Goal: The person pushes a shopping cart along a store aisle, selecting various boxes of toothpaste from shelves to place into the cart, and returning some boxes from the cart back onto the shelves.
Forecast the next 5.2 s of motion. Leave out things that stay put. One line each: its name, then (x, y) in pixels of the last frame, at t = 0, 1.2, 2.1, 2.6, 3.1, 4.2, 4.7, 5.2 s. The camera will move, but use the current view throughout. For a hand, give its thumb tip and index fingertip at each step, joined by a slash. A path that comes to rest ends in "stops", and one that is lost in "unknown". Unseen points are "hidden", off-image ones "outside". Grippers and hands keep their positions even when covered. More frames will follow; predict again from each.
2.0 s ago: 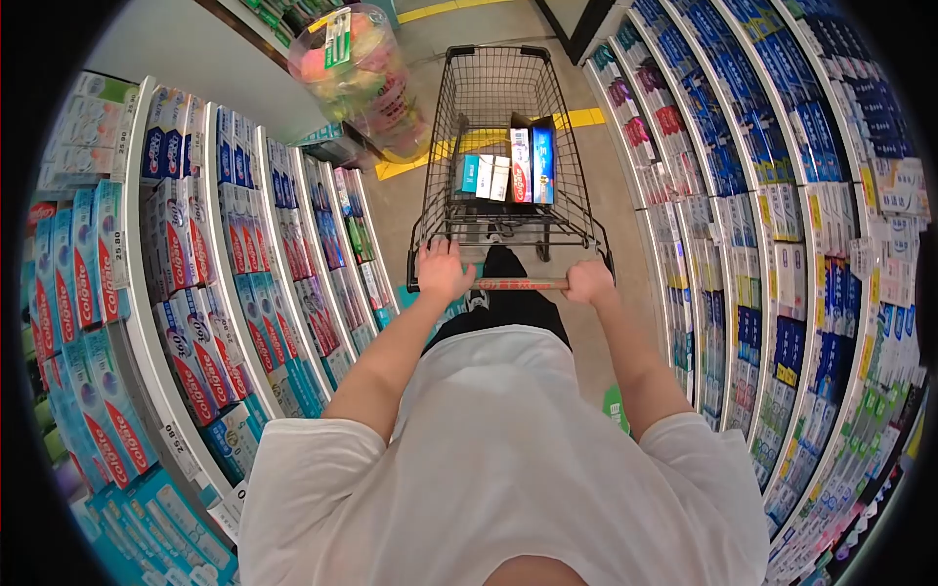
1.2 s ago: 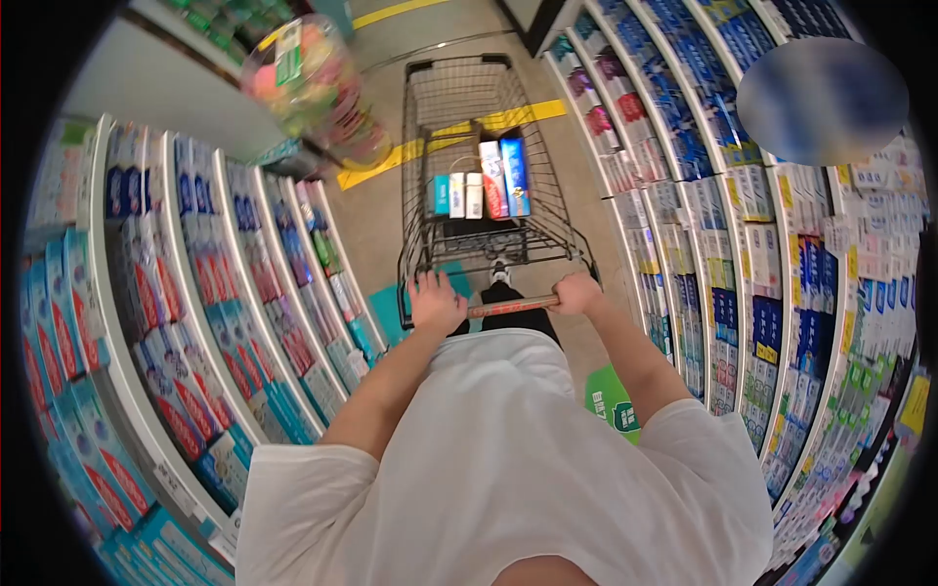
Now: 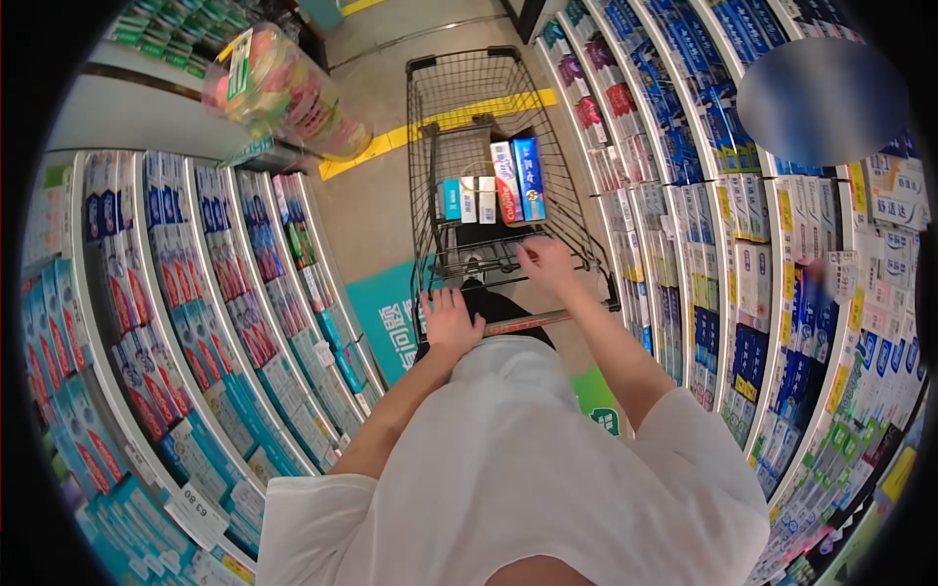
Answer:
black wire shopping cart: (491, 183) (547, 251) (587, 233) (588, 221) (591, 218) (590, 223) (589, 233) (575, 277)
white and orange Sensodyne toothpaste box: (487, 199) (571, 253) (905, 227) (909, 196) (901, 184) (889, 178) stops
left hand: (476, 316)/(453, 289) (512, 339)/(501, 316) (525, 338)/(512, 315) (536, 335)/(521, 313) (539, 333)/(522, 311) (541, 333)/(524, 311) (544, 339)/(524, 313) (534, 368)/(515, 346)
right hand: (516, 250)/(526, 254) (593, 259)/(594, 250) unknown

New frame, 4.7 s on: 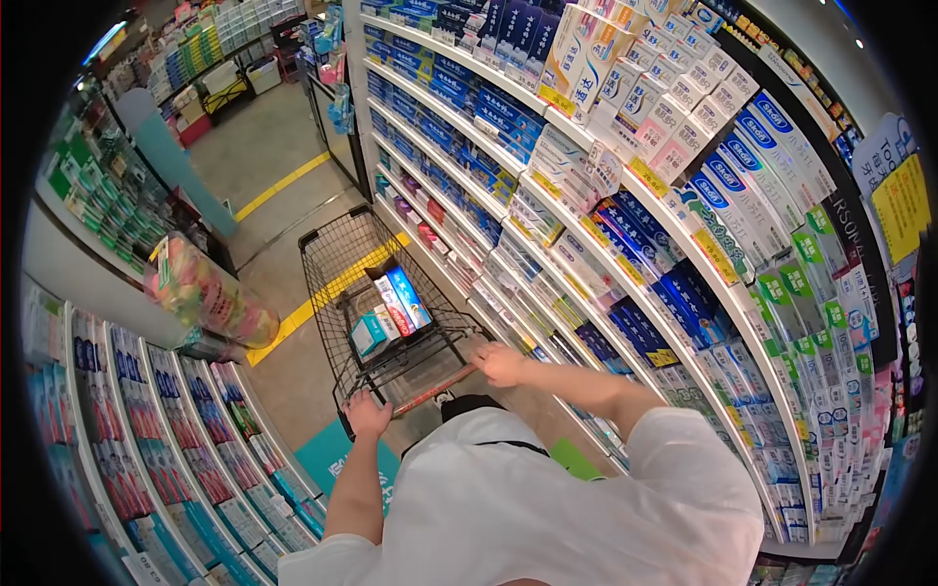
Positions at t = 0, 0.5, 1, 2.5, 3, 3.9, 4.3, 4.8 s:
black wire shopping cart: (384, 308) (384, 343) (387, 389) (435, 511) (439, 538) outside outside outside
left hand: (388, 404)/(366, 389) (392, 431)/(371, 418) (398, 478)/(381, 465) (473, 575)/(453, 569) outside/(468, 585) outside outside outside
right hand: (490, 381)/(471, 360) (479, 405)/(480, 396) (488, 455)/(489, 444) (546, 535)/(544, 527) (551, 544)/(552, 535) (576, 585)/(575, 577) outside outside

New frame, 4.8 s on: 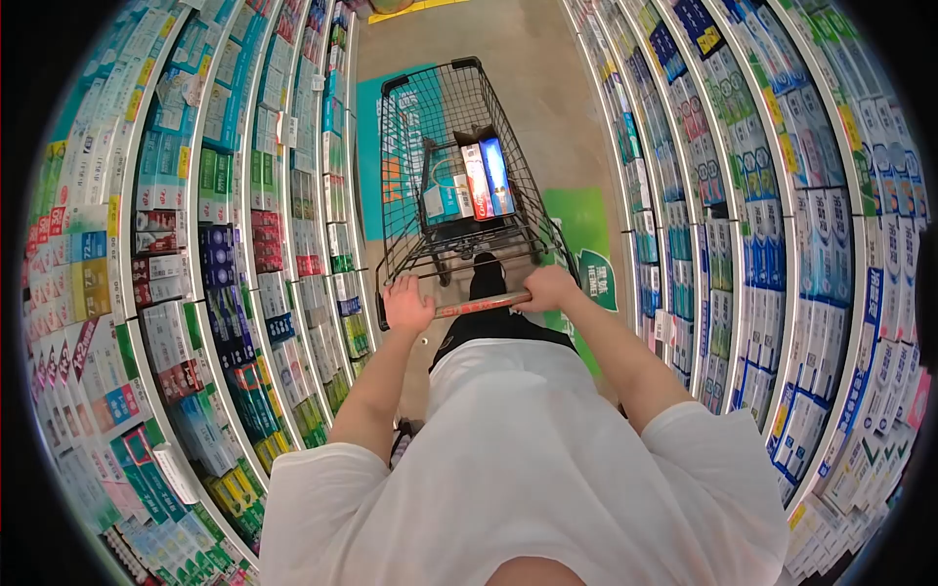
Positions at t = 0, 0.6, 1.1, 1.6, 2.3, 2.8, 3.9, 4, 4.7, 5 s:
black wire shopping cart: (462, 179) (499, 252) (518, 297) (524, 319) (532, 327) (545, 348) (567, 383) stops
white toothpaste box with a green 7: (463, 195) (463, 195) (519, 287) (519, 300) (537, 327) (668, 469) (841, 501) (844, 490) (842, 474) (844, 471)
left hand: (427, 298)/(415, 278) (471, 373)/(458, 350) (493, 413)/(481, 390) (492, 428)/(483, 406) (492, 425)/(483, 405) (492, 420)/(484, 404) (496, 446)/(489, 432) stops
right hand: (524, 308)/(538, 296) (481, 292)/(487, 286) (502, 296)/(529, 286) (503, 307)/(516, 306) (537, 342)/(547, 337) (660, 498)/(666, 484) (825, 530)/(828, 521) (831, 523)/(833, 514) (832, 510)/(847, 509) (827, 509)/(840, 504)

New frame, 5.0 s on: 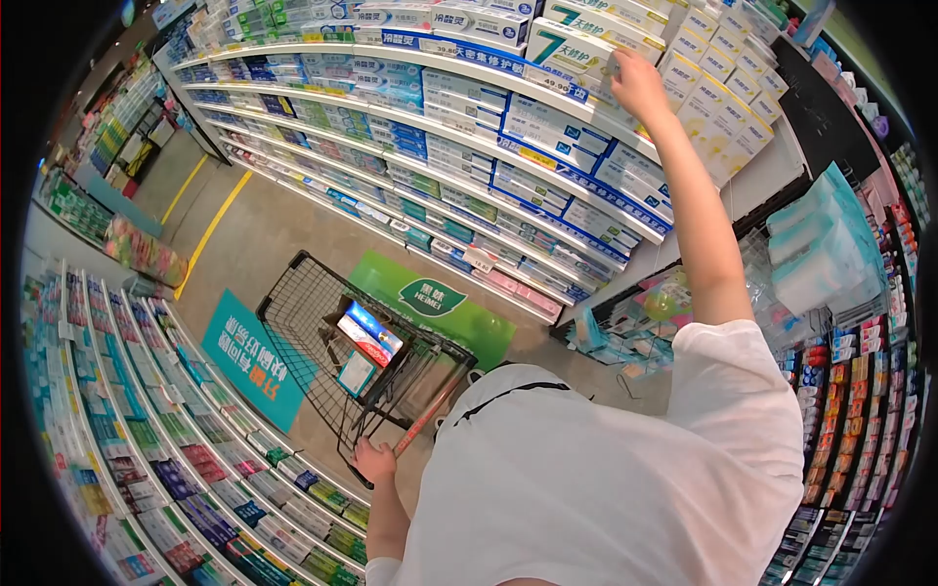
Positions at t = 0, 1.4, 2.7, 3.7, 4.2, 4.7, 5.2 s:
black wire shopping cart: (362, 352) (336, 358) (308, 349) (252, 322) (218, 324) (193, 311) (182, 293)
left hand: (381, 445)/(365, 439) (368, 441)/(358, 438) (343, 429)/(328, 423) (278, 406)/(267, 399) (243, 396)/(236, 391) (214, 374)/(208, 372) (194, 351)/(189, 351)
right hand: (616, 75)/(614, 54) (444, 391)/(436, 374) (414, 382)/(416, 374) (331, 359)/(335, 354) (285, 345)/(289, 340) (245, 323)/(250, 320) (227, 306)/(232, 302)

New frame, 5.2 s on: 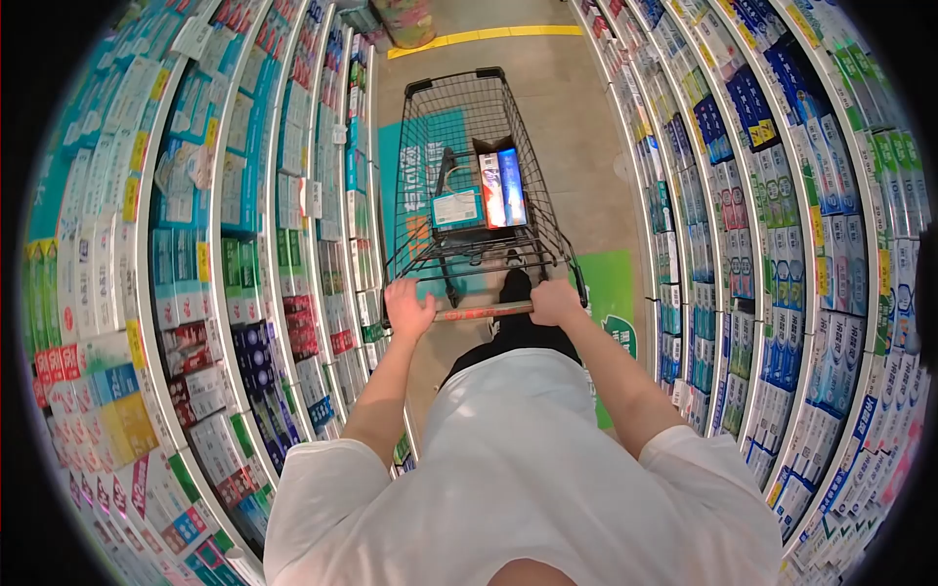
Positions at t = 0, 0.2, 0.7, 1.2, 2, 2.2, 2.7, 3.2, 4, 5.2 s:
black wire shopping cart: (472, 188) (471, 163) (466, 102) (448, 69) (449, 40) (447, 36) (443, 27) (437, 12) outside outside
red and white Colgate toothpaste box: (492, 190) (492, 190) (492, 190) (492, 190) (467, 60) (466, 56) (462, 44) outside outside outside
left hand: (431, 293)/(420, 280) (439, 251)/(427, 242) (493, 152)/(480, 160) (479, 111)/(462, 120) (481, 83)/(465, 76) (476, 76)/(462, 70) (474, 57)/(457, 56) (434, 9)/(425, 7) outside outside
right hand: (539, 313)/(544, 306) (538, 288)/(542, 282) (524, 216)/(530, 213) (502, 168)/(506, 166) (497, 113)/(503, 115) (494, 102)/(499, 103) (481, 82)/(489, 85) (475, 65)/(482, 67) (490, 12)/(496, 16) outside

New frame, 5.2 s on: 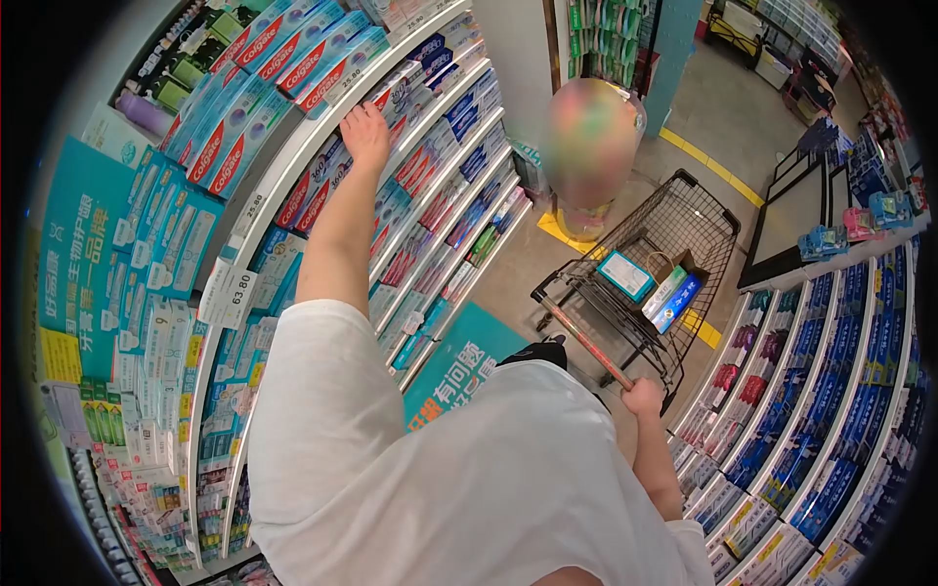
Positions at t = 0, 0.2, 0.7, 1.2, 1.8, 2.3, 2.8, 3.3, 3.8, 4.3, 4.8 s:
black wire shopping cart: (645, 281) (649, 277) (649, 274) (667, 274) (674, 313) (667, 354) (642, 398) (605, 442) (576, 466) (576, 490) (560, 511)
shiny blue toothpaste box: (677, 303) (677, 303) (677, 303) (677, 303) (677, 303) (677, 303) (677, 303) (677, 303) (677, 303) (677, 303) (584, 509)
left hand: (373, 117)/(366, 109) (371, 117)/(366, 113) (370, 119)/(358, 104) (577, 276)/(578, 247) (575, 341)/(584, 314) (558, 366)/(573, 342) (531, 403)/(549, 381) (499, 430)/(517, 411) (472, 462)/(490, 444) (465, 498)/(483, 482) (457, 538)/(470, 523)
right hand: (626, 391)/(633, 391) (628, 389)/(636, 389) (628, 387)/(634, 387) (628, 389)/(634, 392) (612, 422)/(617, 420) (601, 447)/(607, 447) (563, 478)/(573, 482) (516, 503)/(531, 511) (512, 522)/(513, 525) (554, 523)/(556, 523) (561, 510)/(581, 521)

